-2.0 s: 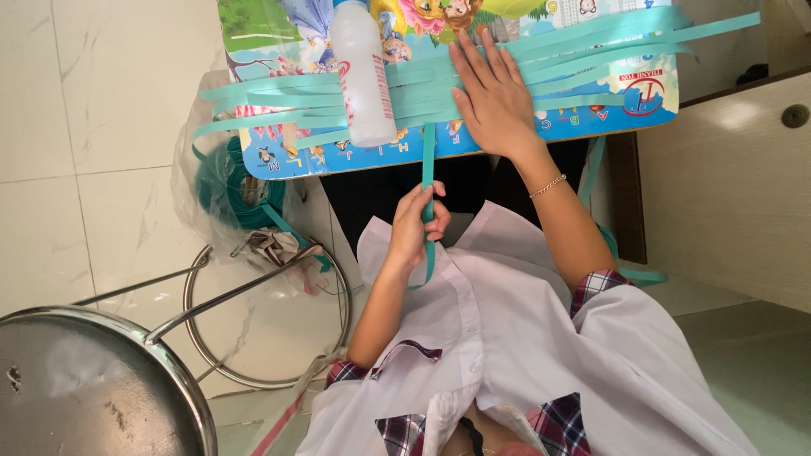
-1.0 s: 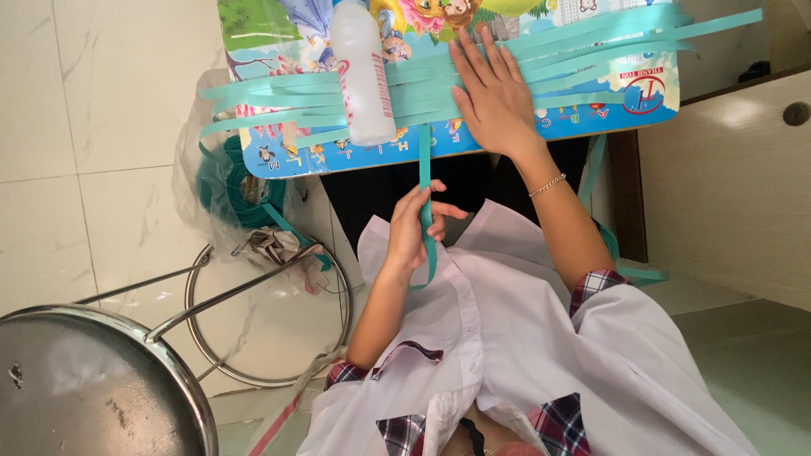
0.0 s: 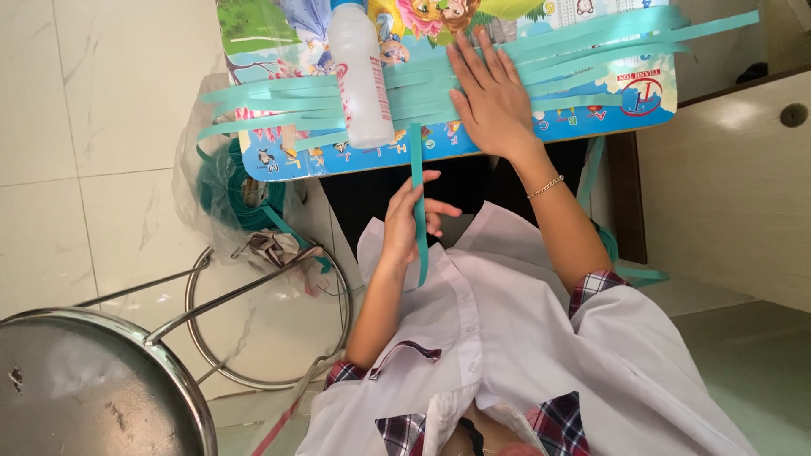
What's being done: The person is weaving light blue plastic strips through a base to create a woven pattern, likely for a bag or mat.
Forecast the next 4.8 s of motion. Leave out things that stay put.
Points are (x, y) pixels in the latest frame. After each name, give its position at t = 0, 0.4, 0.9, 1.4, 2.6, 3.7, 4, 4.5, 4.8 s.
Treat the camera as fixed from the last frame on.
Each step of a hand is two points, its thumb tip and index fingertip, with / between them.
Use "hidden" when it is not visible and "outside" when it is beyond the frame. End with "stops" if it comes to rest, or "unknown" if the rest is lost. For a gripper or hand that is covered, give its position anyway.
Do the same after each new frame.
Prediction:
light blue plastic strip: (419, 203) (412, 204) (412, 204) (405, 163) (415, 162) (420, 170) (423, 161) (421, 154) (426, 154)
left hand: (420, 184)/(439, 174) (413, 185)/(425, 165) (412, 184)/(425, 162) (405, 174)/(415, 168) (411, 175)/(422, 166) (418, 171)/(417, 169) stops
right hand: (451, 90)/(448, 46) (451, 90)/(449, 46) (452, 89)/(449, 45) (451, 88)/(448, 44) (434, 111)/(448, 44) stops

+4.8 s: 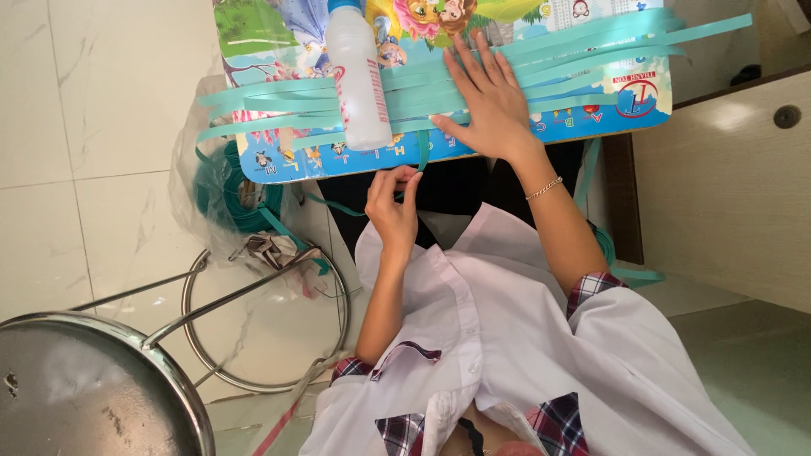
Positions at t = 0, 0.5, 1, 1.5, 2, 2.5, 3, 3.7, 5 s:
light blue plastic strip: (423, 157) (415, 141) (409, 132) (401, 96) (396, 222) (394, 223) (395, 223) (395, 220) (390, 227)
left hand: (416, 172)/(415, 174) (415, 159)/(408, 159) (417, 142)/(401, 150) (427, 134)/(412, 99) (440, 142)/(412, 116) (441, 144)/(414, 115) (440, 146)/(414, 115) (437, 146)/(412, 120) (440, 151)/(417, 134)
right hand: (433, 116)/(445, 50) (433, 116)/(445, 50) (432, 114)/(445, 51) (434, 115)/(438, 56) (431, 101)/(433, 59) (440, 103)/(440, 93) (478, 106)/(462, 85) (473, 70)/(481, 82) (456, 104)/(462, 105)

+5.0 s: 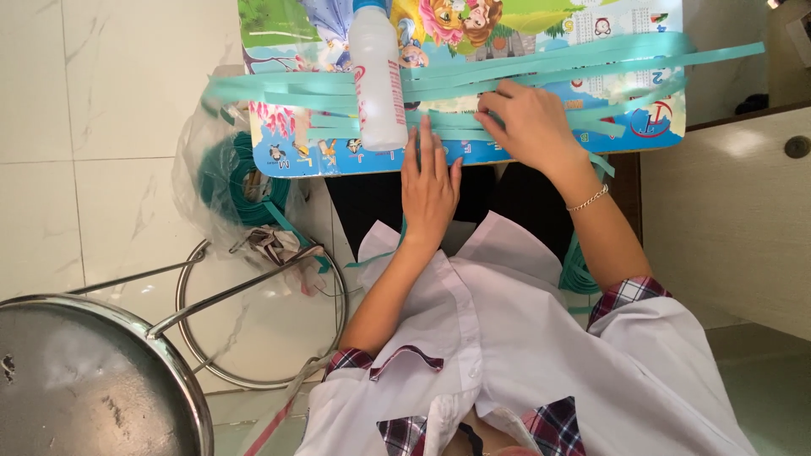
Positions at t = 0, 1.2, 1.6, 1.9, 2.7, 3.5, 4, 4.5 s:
light blue plastic strip: (404, 228) (403, 225) (404, 227) (402, 226) (431, 97) (436, 96) (428, 85) (424, 87)
bunch of light blue plastic strips: (452, 89) (533, 68) (533, 68) (533, 68) (533, 68) (533, 68) (533, 68) (447, 85)
left hand: (460, 155)/(437, 137) (461, 155)/(443, 149) (462, 155)/(443, 138) (465, 157)/(439, 137) (458, 148)/(439, 113) (475, 143)/(439, 108) (469, 136)/(432, 104) (461, 135)/(434, 105)
right hand: (479, 111)/(484, 112) (444, 100)/(436, 105) (447, 93)/(445, 104) (441, 108)/(446, 99) (440, 75)/(423, 66) (440, 85)/(437, 82) (432, 73)/(422, 69) (450, 84)/(434, 86)

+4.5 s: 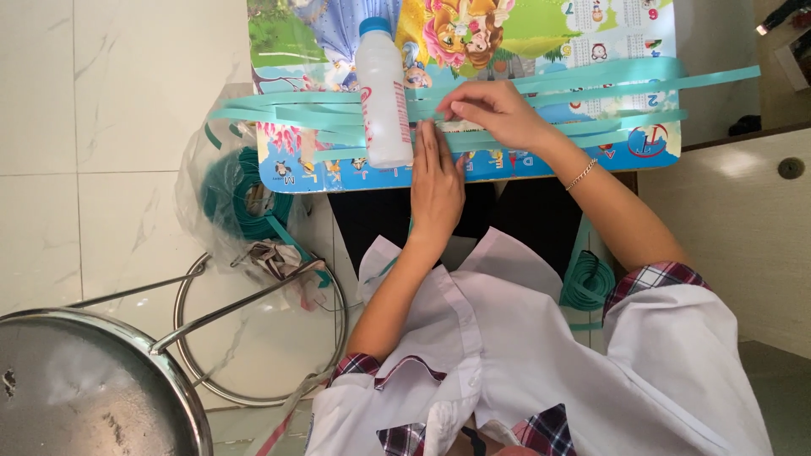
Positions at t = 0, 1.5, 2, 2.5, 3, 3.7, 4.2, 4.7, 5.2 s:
left hand: (463, 155)/(438, 126) (468, 168)/(449, 146) (462, 173)/(448, 147) (462, 175)/(445, 145) (458, 179)/(442, 150) (454, 184)/(443, 154) (463, 179)/(442, 147) (467, 179)/(446, 145) (470, 180)/(449, 147)
right hand: (453, 106)/(438, 108) (575, 112)/(581, 108) (536, 116)/(541, 101) (474, 114)/(458, 107) (439, 99)/(432, 91) (438, 104)/(435, 89) (447, 96)/(436, 81) (571, 129)/(552, 137) (553, 163)/(547, 151)

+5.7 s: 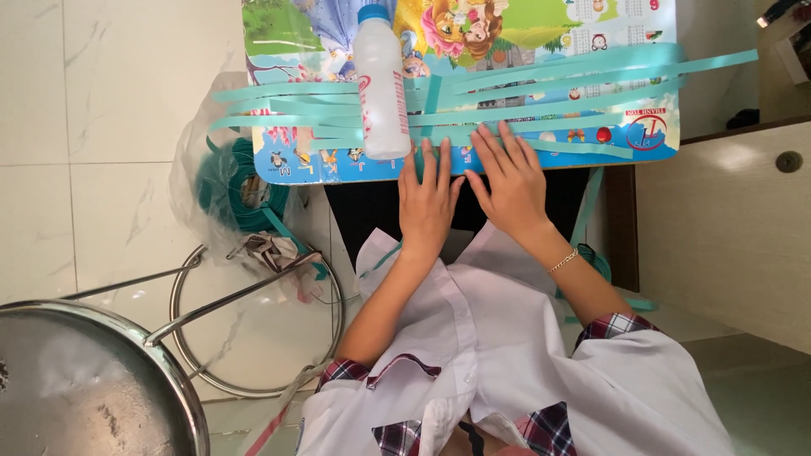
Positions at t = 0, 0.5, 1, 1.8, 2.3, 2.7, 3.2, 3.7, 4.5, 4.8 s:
light blue plastic strip: (431, 101) (432, 99) (431, 99) (433, 94) (433, 92) (436, 88) (436, 90) (435, 92) (437, 87) (436, 76)
left hand: (464, 173)/(445, 141) (459, 173)/(444, 139) (465, 172)/(446, 137) (458, 158)/(445, 152) (460, 159)/(448, 147) (448, 148)/(450, 132) (443, 144)/(450, 137) (448, 146)/(448, 146) (451, 144)/(454, 118) (452, 139)/(441, 96)
right hand: (466, 167)/(472, 134) (466, 157)/(473, 126) (466, 141)/(469, 118) (467, 106)/(456, 93) (465, 73)/(457, 71) (460, 56)/(444, 57) (465, 51)/(446, 50) (470, 101)/(452, 95) (467, 87)/(471, 63) (475, 86)/(480, 58)

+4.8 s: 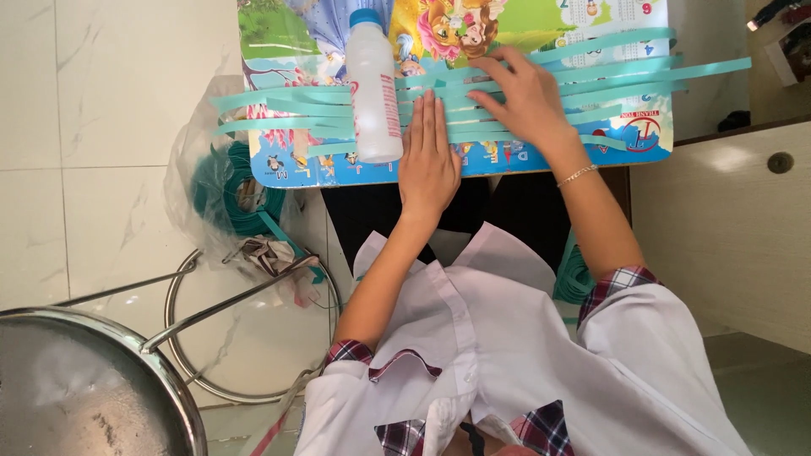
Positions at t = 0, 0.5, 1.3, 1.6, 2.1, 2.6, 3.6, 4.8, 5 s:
light blue plastic strip: (432, 81) (433, 80) (431, 81) (434, 79) (437, 78) (433, 84) (421, 67) stops
left hand: (449, 143)/(438, 101) (452, 142)/(438, 99) (452, 143)/(438, 101) (451, 142)/(439, 100) (453, 143)/(439, 100) (454, 143)/(439, 101) (453, 143)/(441, 101) (461, 130)/(443, 96) (459, 130)/(440, 98)
right hand: (471, 90)/(476, 63) (643, 59)/(638, 51) (572, 47)/(532, 16) (456, 84)/(448, 77) (447, 87)/(438, 81) (443, 79)/(441, 78) (427, 6)/(427, 9) (484, 101)/(486, 75) (452, 104)/(440, 73)

